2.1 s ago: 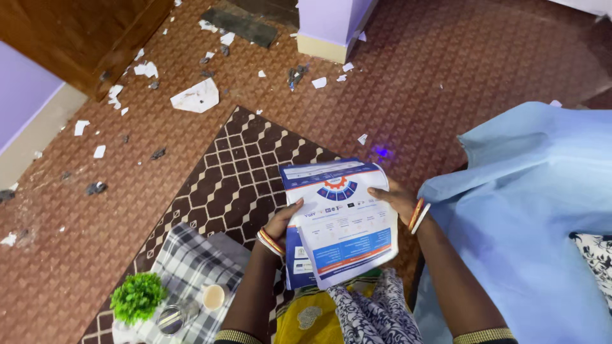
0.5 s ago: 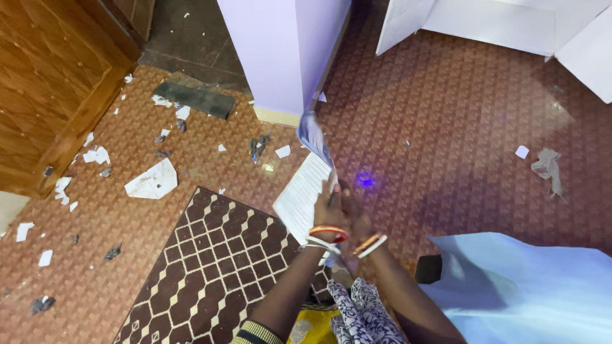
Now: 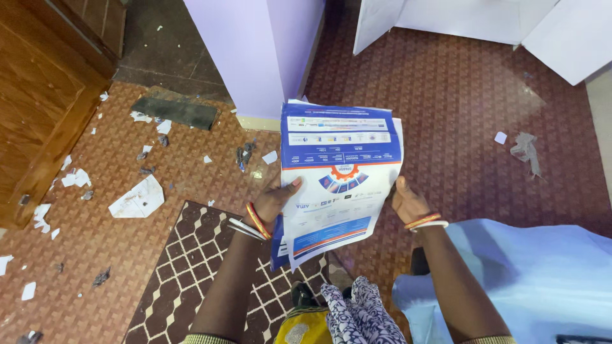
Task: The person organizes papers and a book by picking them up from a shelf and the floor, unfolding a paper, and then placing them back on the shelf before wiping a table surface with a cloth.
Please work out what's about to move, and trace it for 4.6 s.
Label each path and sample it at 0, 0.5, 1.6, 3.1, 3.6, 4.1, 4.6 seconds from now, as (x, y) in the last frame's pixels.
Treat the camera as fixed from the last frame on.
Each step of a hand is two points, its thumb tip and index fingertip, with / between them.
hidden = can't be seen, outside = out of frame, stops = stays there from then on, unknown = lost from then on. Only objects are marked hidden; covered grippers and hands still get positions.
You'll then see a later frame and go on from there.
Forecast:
stack of blue and white brochures and forms: (339, 182) (367, 181) (328, 176) (328, 214) (335, 215) (339, 221) (355, 226)
left hand: (301, 181)/(307, 168) (296, 176)/(278, 153) (306, 175)/(322, 166) (320, 221)/(325, 214) (325, 219)/(330, 211) (330, 222)/(335, 208) (341, 224)/(345, 212)
right hand: (398, 179)/(383, 173) (369, 177)/(370, 167) (357, 174)/(366, 145) (338, 186)/(335, 166) (350, 189)/(351, 187) (354, 207)/(354, 201) (364, 201)/(368, 196)

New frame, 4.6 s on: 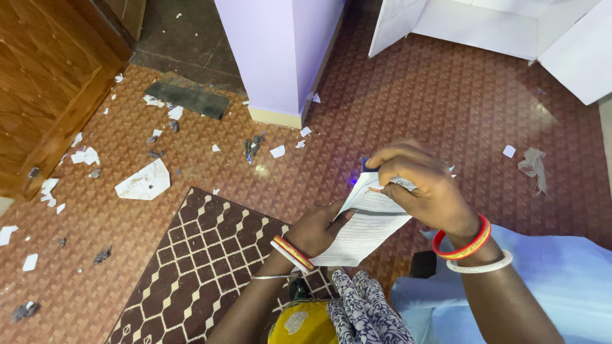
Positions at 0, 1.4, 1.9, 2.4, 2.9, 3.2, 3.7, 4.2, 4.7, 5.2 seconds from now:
stack of blue and white brochures and forms: (368, 215) (370, 206) (374, 211) (377, 211) (376, 216) (375, 210) (395, 206) (322, 185) (384, 174) (369, 188)
left hand: (353, 214)/(357, 204) (365, 194)/(371, 188) (363, 191)/(370, 188) (367, 193)/(367, 187) (372, 203)/(375, 191) (361, 187)/(368, 172) (277, 224)/(280, 223) (364, 209)/(349, 168) (306, 209)/(284, 171) (342, 206)/(349, 192)
right hand: (381, 189)/(386, 184) (374, 187)/(373, 177) (379, 188)/(386, 179) (380, 195)/(387, 186) (382, 189)/(386, 178) (380, 198)/(384, 192) (436, 153)/(435, 146) (378, 167)/(377, 160) (429, 152)/(430, 147) (446, 141)/(443, 132)

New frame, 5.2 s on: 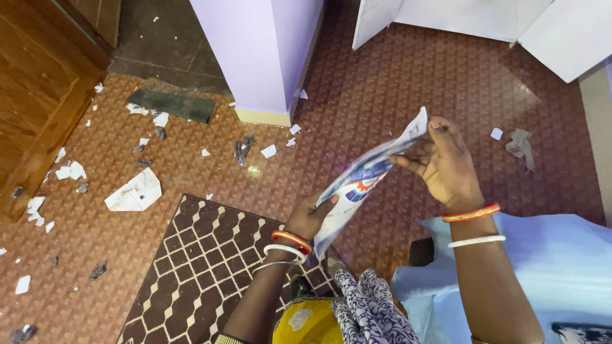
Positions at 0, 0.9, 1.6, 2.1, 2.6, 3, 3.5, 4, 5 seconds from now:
stack of blue and white brochures and forms: (361, 182) (387, 189) (383, 172) (367, 186) (362, 192) (363, 162) (317, 160) (319, 170) (327, 199)
left hand: (335, 202)/(342, 187) (324, 219)/(322, 220) (299, 197)/(295, 186) (279, 197)/(277, 198) (308, 192)/(291, 168) (334, 187)/(338, 183) (282, 163)/(294, 153) (290, 177)/(299, 168) (306, 199)/(307, 190)
right hand: (434, 129)/(430, 120) (395, 127)/(395, 122) (423, 108)/(425, 100) (421, 107)/(424, 101) (380, 148)/(371, 144) (344, 149)/(359, 123) (379, 193)/(383, 177) (341, 218)/(342, 210) (343, 203)/(341, 193)

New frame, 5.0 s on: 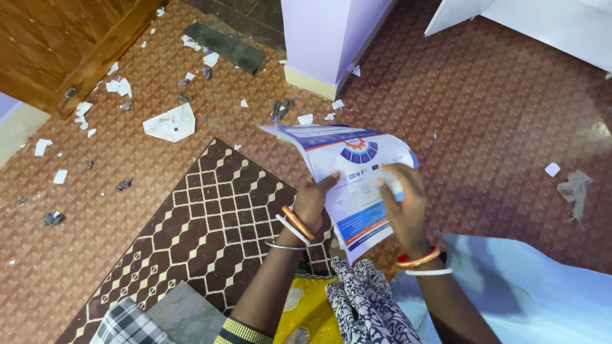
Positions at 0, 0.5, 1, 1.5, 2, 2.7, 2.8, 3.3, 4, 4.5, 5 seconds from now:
stack of blue and white brochures and forms: (358, 182) (346, 202) (361, 201) (322, 176) (344, 189) (354, 164) (337, 145) (363, 153) (362, 150) (363, 140) (356, 169)
left hand: (337, 176)/(339, 167) (325, 192)/(325, 170) (306, 188)/(299, 168) (313, 174)/(319, 172) (292, 174)/(316, 175) (349, 180)/(357, 163) (340, 176)/(348, 162) (370, 215)/(361, 162) (318, 165)/(321, 152) (317, 165)/(320, 140) (314, 157)/(318, 145)
right hand: (373, 191)/(375, 181) (386, 184)/(376, 180) (391, 182)/(391, 161) (332, 192)/(322, 164) (386, 180)/(390, 151) (389, 165)/(377, 151) (400, 165)/(395, 148) (394, 168)/(393, 165) (420, 156)/(412, 143) (400, 175)/(403, 152) (410, 166)/(408, 152)

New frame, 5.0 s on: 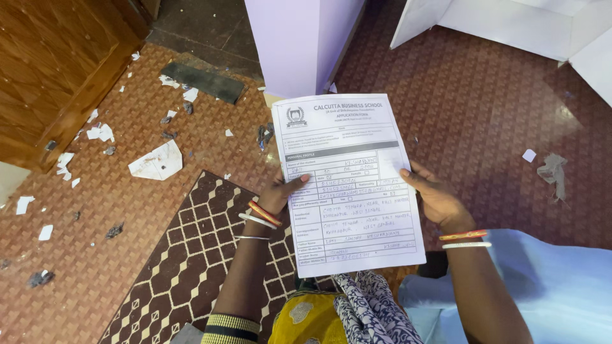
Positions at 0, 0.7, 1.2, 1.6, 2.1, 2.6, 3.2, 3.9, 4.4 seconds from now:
stack of blue and white brochures and forms: (348, 184) (345, 176) (320, 162) (313, 179) (347, 161) (431, 113) outside outside outside
left hand: (307, 178)/(308, 167) (304, 193)/(312, 183) (310, 177)/(318, 173) (309, 177)/(319, 182) (319, 149)/(334, 151) (396, 96)/(389, 86) (513, 5)/(512, 7) outside outside
right hand: (398, 175)/(394, 161) (388, 182)/(384, 159) (453, 130)/(499, 118) (384, 161)/(387, 147) (399, 157)/(410, 151) (466, 108)/(461, 99) (498, 19)/outside outside outside

